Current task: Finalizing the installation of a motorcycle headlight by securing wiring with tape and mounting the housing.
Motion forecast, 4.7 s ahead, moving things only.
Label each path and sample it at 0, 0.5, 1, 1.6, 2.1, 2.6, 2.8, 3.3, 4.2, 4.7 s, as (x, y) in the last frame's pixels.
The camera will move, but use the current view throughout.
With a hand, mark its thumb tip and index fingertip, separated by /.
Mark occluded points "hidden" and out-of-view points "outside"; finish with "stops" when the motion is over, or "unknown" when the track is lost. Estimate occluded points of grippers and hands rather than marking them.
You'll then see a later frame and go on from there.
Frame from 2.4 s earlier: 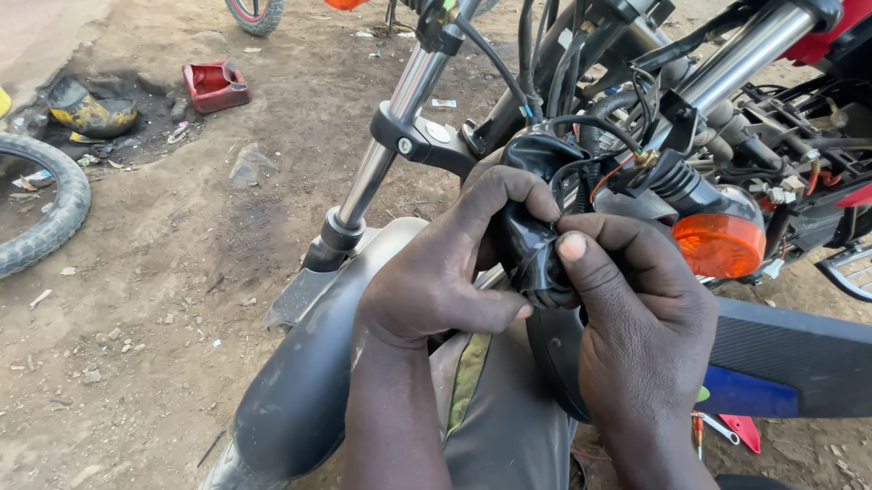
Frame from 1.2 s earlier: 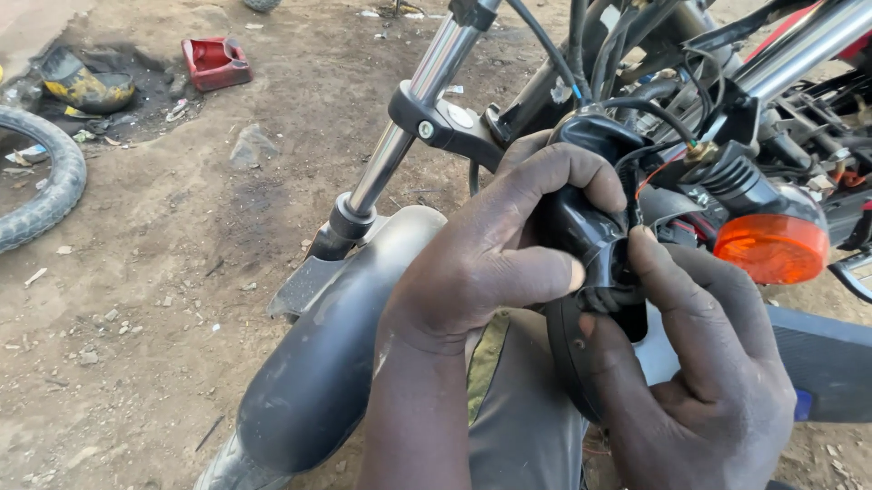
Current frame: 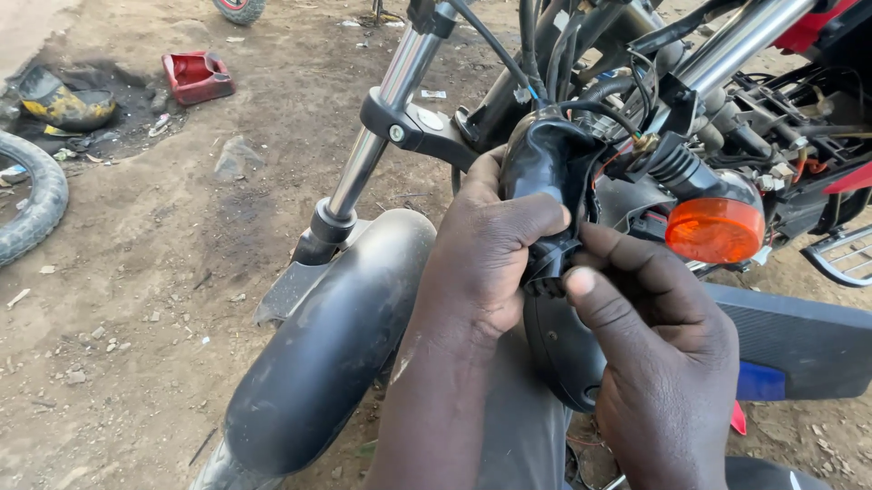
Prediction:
wiring bundle in glossy black sleeve: (548, 184) (558, 180) (557, 177) (574, 169) (566, 188) (563, 188) (564, 189) (568, 187) (586, 187) (585, 183)
left hand: (558, 217)/(544, 161) (564, 214)/(541, 139) (569, 211)/(538, 140) (593, 183)/(560, 134) (574, 215)/(590, 182) (583, 210)/(584, 184) (583, 216)/(582, 175) (594, 216)/(572, 172) (623, 241)/(595, 173) (624, 234)/(604, 175)
right hand: (573, 276)/(591, 230) (573, 259)/(599, 251) (583, 259)/(607, 235) (578, 266)/(624, 217) (565, 262)/(614, 219) (605, 277)/(615, 233) (607, 274)/(610, 238) (589, 276)/(637, 243) (611, 279)/(660, 224) (641, 333)/(645, 262)

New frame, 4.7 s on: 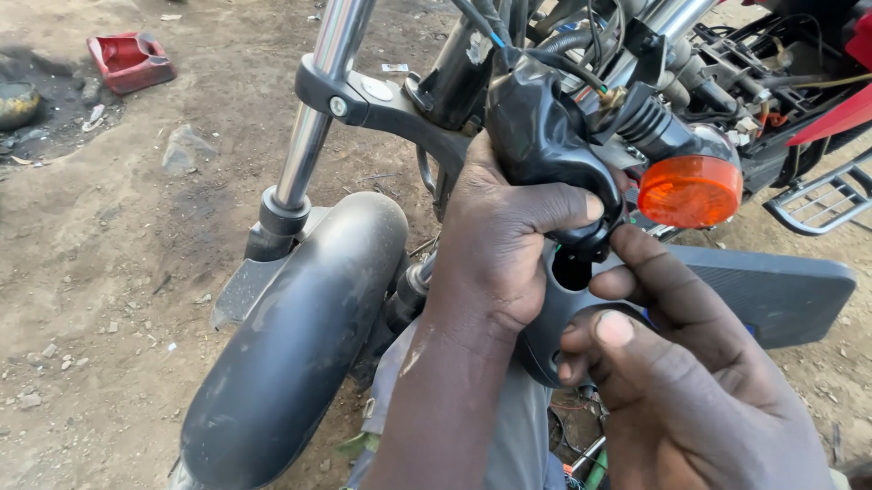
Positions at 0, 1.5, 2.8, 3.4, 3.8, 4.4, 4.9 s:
wiring bundle in glossy black sleeve: (549, 151) (552, 153) (524, 160) (510, 150) (505, 148) (482, 164) (484, 155)
left hand: (596, 206)/(571, 140) (600, 192)/(590, 148) (552, 209)/(555, 160) (556, 168)/(560, 133) (551, 161)/(536, 129) (482, 118)/(505, 135) (476, 109)/(465, 127)
right hand: (620, 318)/(619, 235) (533, 332)/(572, 253) (576, 246)/(597, 210) (559, 223)/(571, 203) (553, 195)/(566, 177) (513, 232)/(521, 204) (504, 196)/(520, 205)

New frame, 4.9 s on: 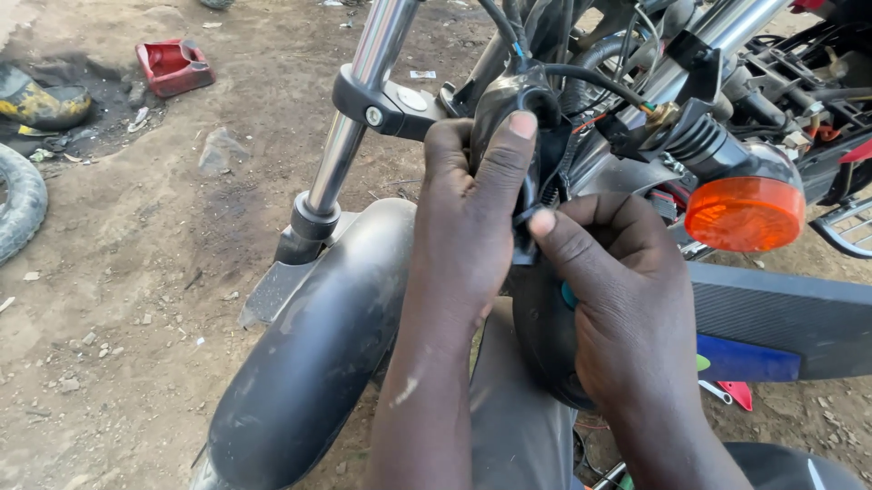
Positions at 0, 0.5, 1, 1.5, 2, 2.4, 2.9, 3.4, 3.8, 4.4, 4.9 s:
wiring bundle in glossy black sleeve: (522, 169) (512, 170) (510, 177) (515, 170) (523, 171) (535, 172) (532, 157) (530, 152) (527, 158) (528, 164) (519, 174)
left hand: (518, 122)/(502, 139) (508, 237)/(483, 102) (473, 216)/(473, 123) (498, 220)/(480, 114) (503, 219)/(492, 118) (495, 266)/(494, 165) (501, 244)/(476, 153) (483, 228)/(486, 152) (482, 204)/(495, 171) (479, 196)/(494, 187) (478, 226)/(496, 174)
right hand: (541, 211)/(557, 221) (527, 204)/(531, 233) (533, 244)/(537, 207) (547, 237)/(535, 209) (540, 240)/(549, 231) (540, 226)/(596, 155) (551, 223)/(545, 235) (528, 209)/(529, 210) (532, 213)/(532, 202) (535, 220)/(551, 208) (543, 223)/(550, 192)

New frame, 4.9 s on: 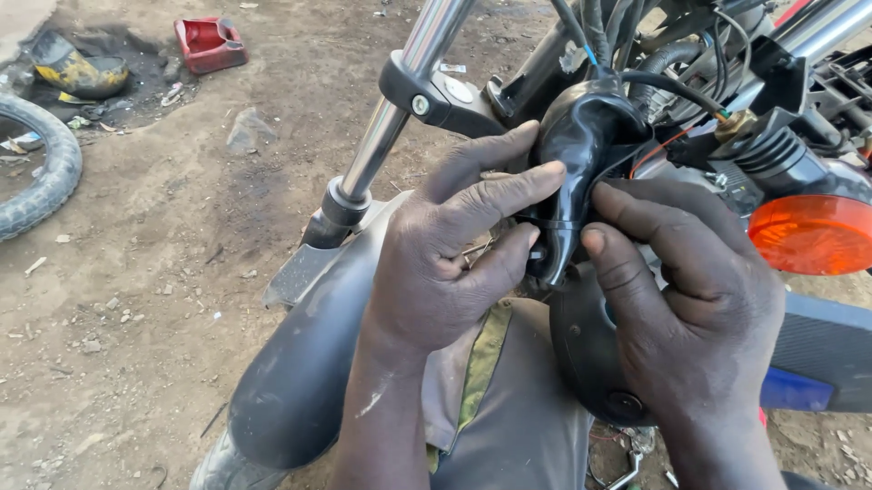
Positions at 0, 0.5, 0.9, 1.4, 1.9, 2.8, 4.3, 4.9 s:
wiring bundle in glossy black sleeve: (575, 174) (582, 172) (570, 169) (571, 184) (578, 187) (576, 183) (556, 164) (571, 178)
left hand: (525, 225)/(554, 173) (542, 197)/(569, 177) (536, 184)/(540, 156) (543, 244)/(533, 154) (549, 218)/(540, 167) (525, 204)/(547, 160) (522, 169)/(542, 154) (532, 176)/(548, 156)
right hand: (594, 227)/(604, 196) (597, 220)/(598, 203) (610, 206)/(616, 178) (590, 240)/(607, 187) (600, 224)/(600, 198) (613, 217)/(618, 167) (590, 173)/(596, 160) (601, 218)/(606, 162)

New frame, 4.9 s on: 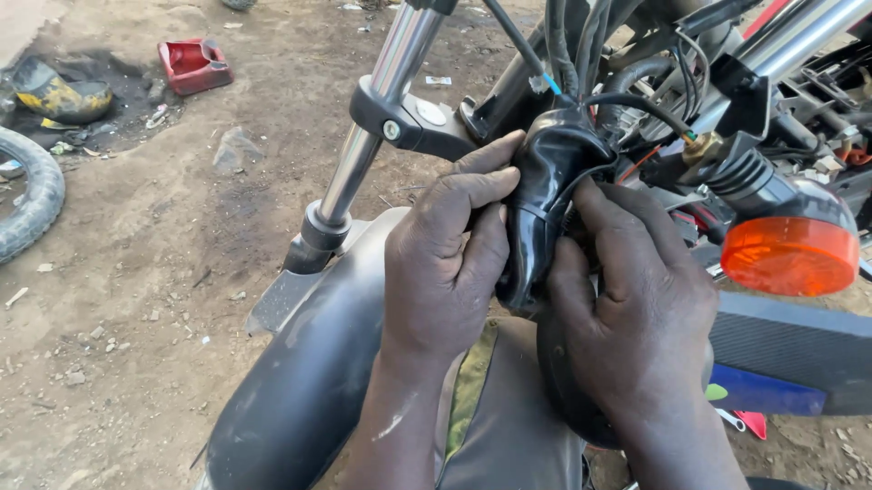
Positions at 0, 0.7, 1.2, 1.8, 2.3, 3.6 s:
left hand: (503, 203)/(517, 182) (535, 237)/(511, 165) (528, 228)/(506, 173) (497, 223)/(509, 157) (502, 204)/(512, 157) (509, 214)/(506, 161)
right hand: (578, 240)/(579, 183) (570, 247)/(584, 204) (580, 233)/(579, 210) (580, 243)/(606, 201) (578, 217)/(584, 180) (586, 239)/(590, 206)

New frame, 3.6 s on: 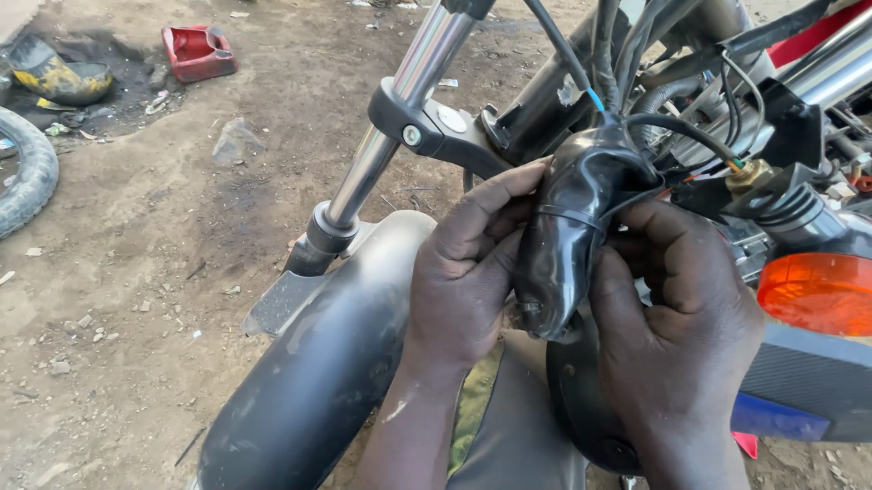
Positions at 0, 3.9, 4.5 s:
round black headlight housing: (583, 406) (565, 404) (493, 371)
left hand: (537, 229)/(536, 173) (523, 265)/(579, 237) (348, 354)/(448, 297)
right hand: (614, 259)/(621, 225) (674, 359)/(581, 322) (608, 346)/(570, 321)

